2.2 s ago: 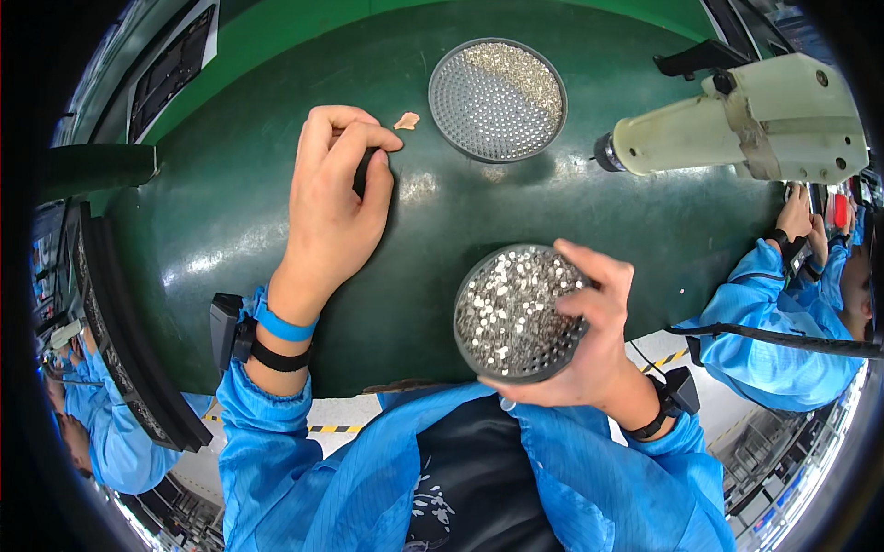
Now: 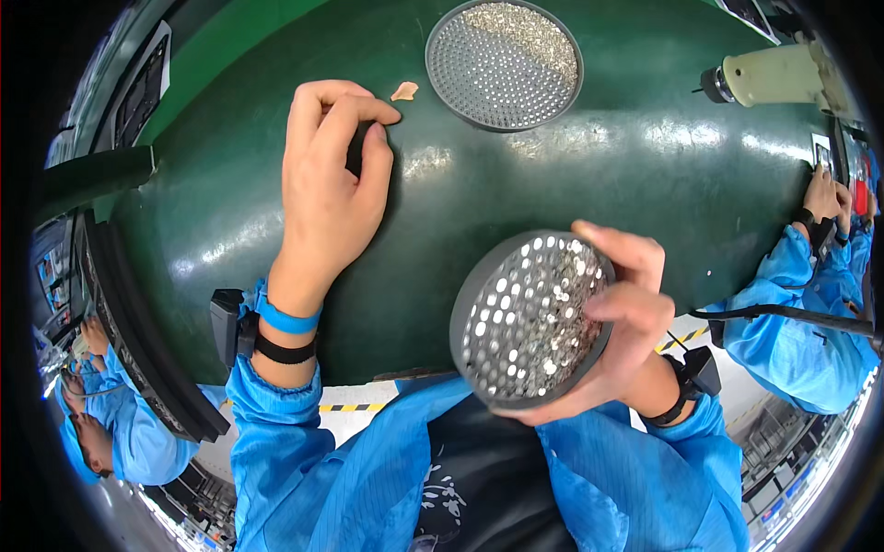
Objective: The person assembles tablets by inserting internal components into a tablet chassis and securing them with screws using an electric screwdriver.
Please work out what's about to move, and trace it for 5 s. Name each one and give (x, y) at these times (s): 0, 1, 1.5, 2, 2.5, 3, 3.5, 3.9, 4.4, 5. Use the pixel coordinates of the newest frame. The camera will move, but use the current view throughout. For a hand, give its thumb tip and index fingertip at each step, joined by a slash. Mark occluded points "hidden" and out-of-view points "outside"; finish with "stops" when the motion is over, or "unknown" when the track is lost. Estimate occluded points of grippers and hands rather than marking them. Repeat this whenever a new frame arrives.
small grey screw tray: (533, 320) (548, 307) (614, 214) (613, 217) (615, 216) (616, 215) (624, 215) (619, 215) (620, 216) (635, 198)
right hand: (495, 385)/(594, 294) (512, 372)/(610, 272) (593, 281)/(631, 184) (612, 294)/(634, 236) (595, 285)/(633, 216) (554, 279)/(584, 203) (580, 284)/(609, 215) (604, 278)/(632, 225) (574, 269)/(603, 204) (591, 252)/(691, 183)

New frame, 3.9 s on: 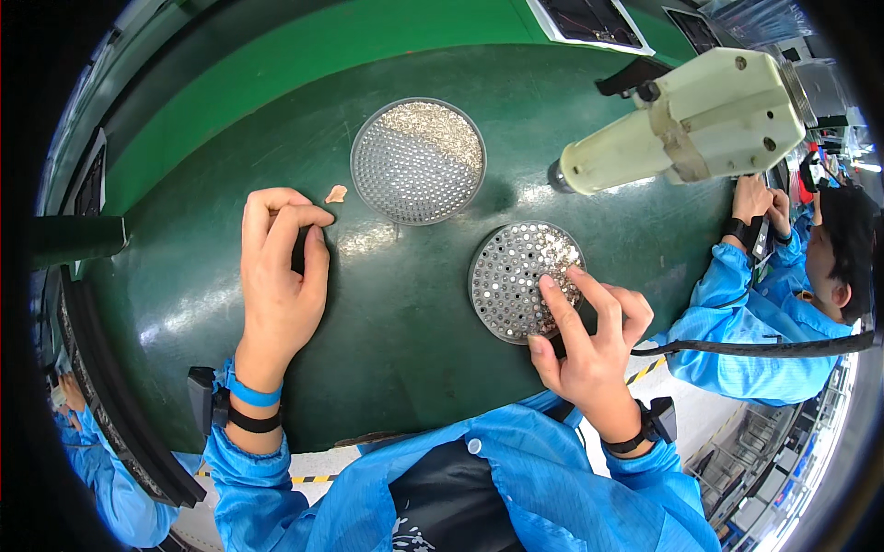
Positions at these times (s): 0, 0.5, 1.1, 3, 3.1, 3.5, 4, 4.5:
small grey screw tray: (526, 282) (527, 282) (539, 264) (587, 261) (587, 261) (587, 261) (600, 236) (614, 212)
tablet chassis on white sheet: (587, 19) (587, 19) (587, 19) outside outside (204, 246) (367, 379) (431, 329)
left hand: (307, 230)/(323, 219) (312, 234)/(323, 221) (313, 227)/(325, 216) (362, 219)/(370, 208) (341, 222)/(342, 189) (198, 342)/(192, 301) (271, 439)/(270, 386) (343, 380)/(339, 334)
right hand: (526, 335)/(546, 286) (499, 332)/(517, 272) (514, 314)/(595, 238) outside outside (285, 257)/(295, 224) (558, 265)/(652, 221) (566, 283)/(592, 273)

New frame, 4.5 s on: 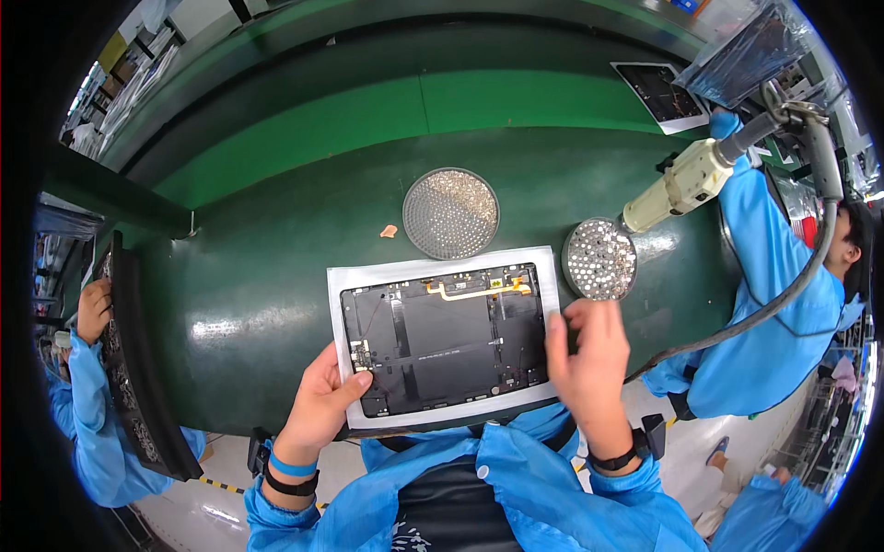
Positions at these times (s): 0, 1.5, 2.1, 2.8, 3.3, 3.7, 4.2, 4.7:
cream electric screwdriver: (680, 186) (710, 271) (653, 252) (647, 248) (616, 275) (609, 265) (654, 284) (563, 263)
tablet chassis on white sheet: (445, 341) (461, 332) stops
left hand: (366, 376)/(369, 341) (433, 328)/(440, 280) (410, 331)/(427, 286) (416, 333)/(431, 284) (435, 334)/(442, 281) (438, 334)/(441, 284) (432, 339)/(428, 289) (417, 339)/(428, 299)
right hand: (557, 315)/(578, 307) (674, 243)/(738, 223) (631, 256)/(682, 216) (626, 274)/(666, 212) (574, 254)/(625, 223) (544, 261)/(612, 204) (652, 330)/(686, 223) (511, 294)/(566, 173)

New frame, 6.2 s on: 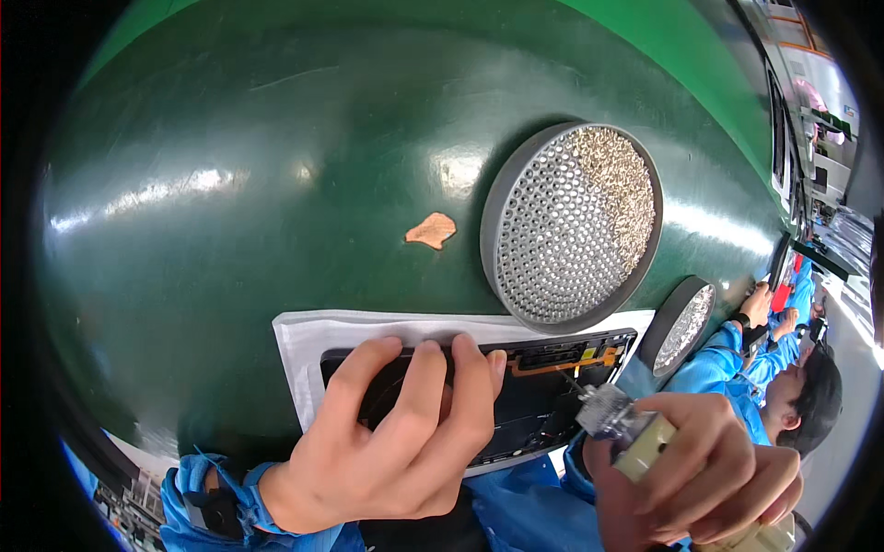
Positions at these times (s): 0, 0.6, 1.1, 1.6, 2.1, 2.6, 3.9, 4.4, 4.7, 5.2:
cream electric screwdriver: (684, 483) (660, 479) (648, 486) (719, 494) (718, 438) (718, 461) (640, 541) hidden hidden hidden
tablet chassis on white sheet: (500, 403) (500, 403) (500, 403) (500, 403) (500, 403) (500, 403) (500, 403) (500, 403) (462, 382) (276, 363)
left hand: (448, 396)/(480, 359) (458, 397)/(486, 359) (464, 390)/(477, 361) (444, 410)/(477, 359) (447, 395)/(462, 364) (437, 417)/(469, 365) (448, 411)/(472, 372) (319, 431)/(262, 376) (305, 388)/(271, 344) unknown
right hand: outside/(772, 526) outside/(768, 523) outside outside/(785, 513) outside/(806, 445) outside/(807, 497) outside (660, 469)/(716, 405) (575, 375)/(596, 363) (695, 272)/(690, 264)

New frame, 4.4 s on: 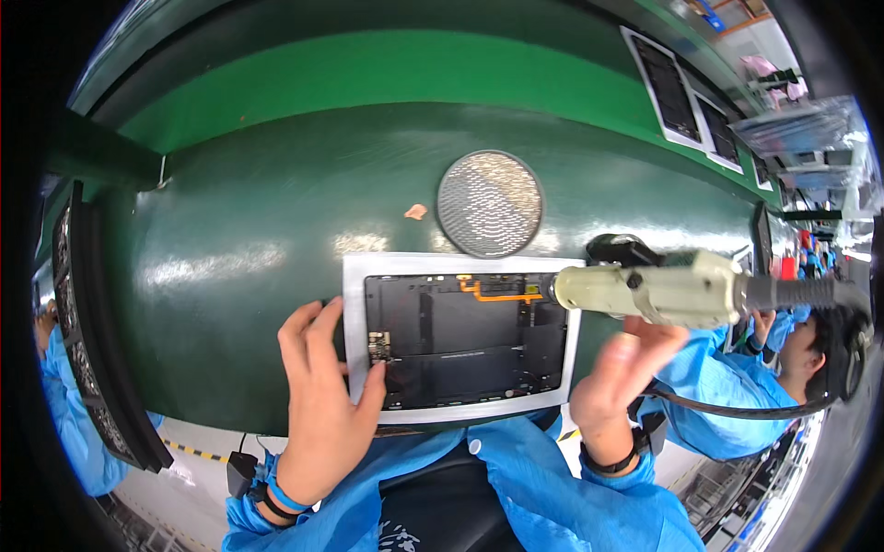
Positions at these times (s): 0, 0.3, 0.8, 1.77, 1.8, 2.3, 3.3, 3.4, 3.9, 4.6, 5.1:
cream electric screwdriver: (649, 291) (649, 291) (649, 291) (649, 291) (649, 291) (649, 291) (649, 291) (649, 291) (649, 291) (649, 291) (736, 254)
tablet chassis on white sheet: (466, 341) (464, 333) (378, 204) (297, 26) stops
tablet chassis on white sheet: (666, 87) (666, 87) (666, 87) (651, 79) (652, 80) (657, 72) (375, 363) (414, 394) (469, 339) (471, 346) (481, 357)
left hand: (364, 369)/(338, 299) (356, 346)/(339, 303) (223, 239)/(197, 193) (336, 253)/(340, 223) (331, 254)/(336, 224) (385, 243)/(395, 218) (273, 438)/(267, 357) (309, 434)/(318, 360) (343, 309)/(337, 273) (344, 367)/(353, 329) (465, 296)/(482, 246)
right hand: (604, 333)/(641, 288) (559, 340)/(576, 331) (543, 192)/(548, 194) (666, 121)/(682, 139) (664, 125)/(678, 141) (669, 119)/(667, 120) outside/(497, 545) (518, 530)/(519, 513) (569, 352)/(583, 357) (578, 338)/(603, 327) (716, 230)/(753, 236)

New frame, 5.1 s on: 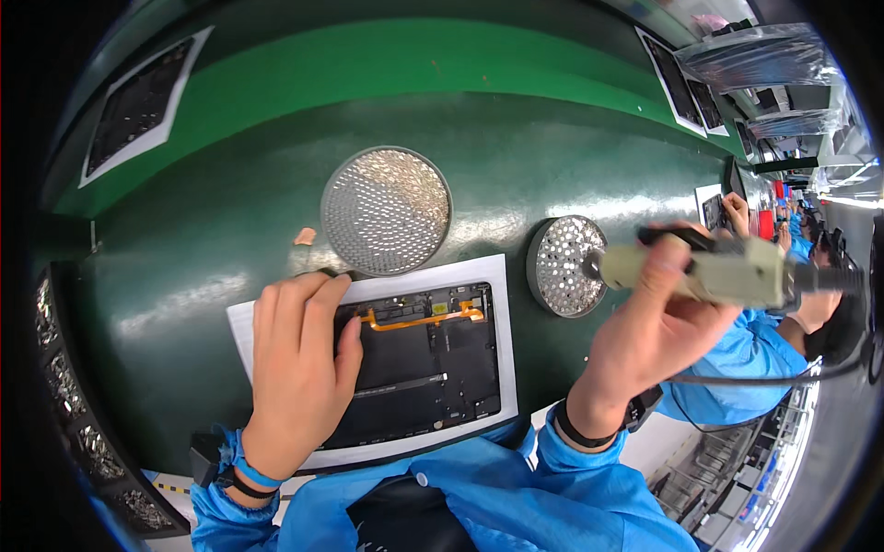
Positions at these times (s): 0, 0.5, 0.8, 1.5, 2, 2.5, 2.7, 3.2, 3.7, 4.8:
cream electric screwdriver: (691, 270) (693, 358) (684, 354) (680, 353) (654, 382) (638, 375) (640, 372) (637, 407) (594, 389) (594, 351)
left hand: (345, 331)/(343, 282) (340, 345)/(347, 299) (330, 347)/(346, 304) (332, 351)/(349, 308) (354, 352)/(362, 303) (355, 352)/(361, 304) (351, 354)/(351, 302) (336, 360)/(334, 334) (335, 373)/(340, 333) (337, 377)/(345, 333)
right hand: (663, 230)/(724, 231) (658, 334)/(718, 287) (644, 328)/(695, 273) (617, 325)/(678, 267) (535, 348)/(641, 297) (514, 357)/(615, 297) (500, 396)/(589, 288) (537, 550)/(632, 426) (432, 472)/(516, 336) (408, 426)/(452, 256)

